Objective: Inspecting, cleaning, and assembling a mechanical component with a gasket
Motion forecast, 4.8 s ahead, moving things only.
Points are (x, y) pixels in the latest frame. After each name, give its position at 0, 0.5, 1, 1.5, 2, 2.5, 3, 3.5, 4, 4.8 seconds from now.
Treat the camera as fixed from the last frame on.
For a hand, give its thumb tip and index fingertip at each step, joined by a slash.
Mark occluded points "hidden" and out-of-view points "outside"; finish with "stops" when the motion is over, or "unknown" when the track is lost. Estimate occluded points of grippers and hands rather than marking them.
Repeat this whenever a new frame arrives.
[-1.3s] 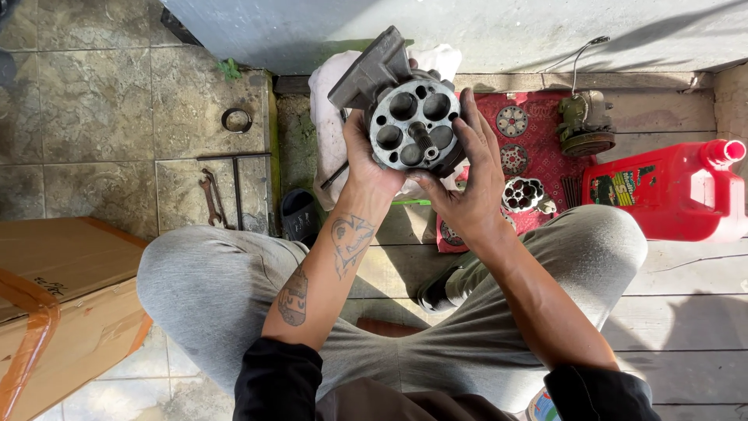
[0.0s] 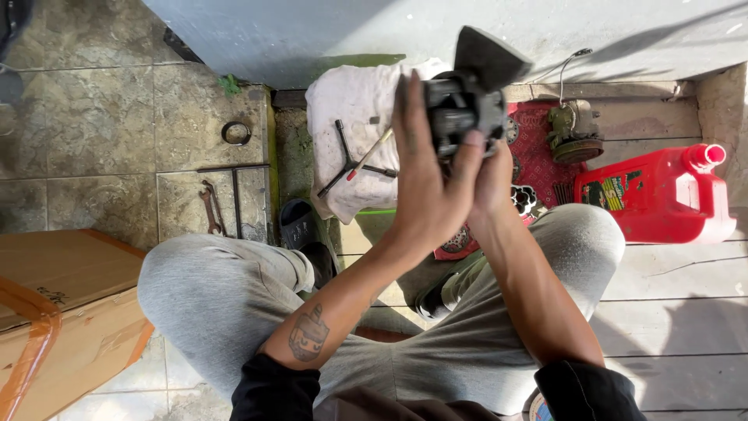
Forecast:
dark metal compressor cylinder block with pistons: (463, 111) (469, 132) (433, 168) (424, 182) (420, 186) (407, 170) (404, 159) (409, 159) (497, 166) (509, 178)
left hand: (477, 139)/(416, 79) (514, 177)/(444, 74) (437, 171)/(446, 137) (423, 181)/(423, 139) (402, 152)/(408, 149) (383, 129)/(394, 135) (369, 118)/(381, 124) (372, 109)/(389, 123) (372, 129)/(411, 180) (291, 95)/(398, 101)
right hand: (480, 127)/(463, 114) (481, 115)/(462, 108) (466, 148)/(452, 148) (464, 151)/(446, 157) (436, 173)/(422, 184) (433, 174)/(422, 172) (423, 203)/(420, 162) (428, 184)/(430, 152) (451, 180)/(454, 164) (452, 163)/(457, 158)

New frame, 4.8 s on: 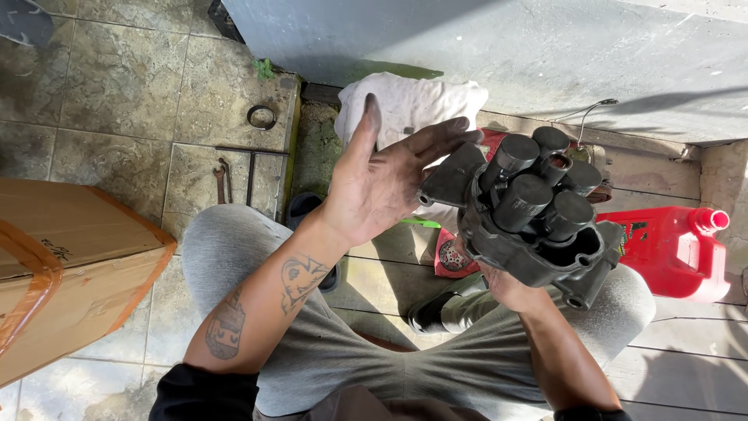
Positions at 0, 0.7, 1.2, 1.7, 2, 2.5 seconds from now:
dark metal compressor cylinder block with pistons: (532, 210) (492, 209) (478, 175) (471, 177) (471, 180) (477, 182)
left hand: (367, 105)/(472, 130) (433, 146)/(444, 192) (398, 132)/(423, 165) (400, 145)/(417, 152) (427, 163)/(424, 166) (430, 175)/(429, 172)
right hand: (477, 185)/(483, 182) (492, 171)/(497, 180) (522, 172)/(521, 193) (518, 199)/(514, 164) (512, 195)/(510, 163) (531, 190)/(530, 160)

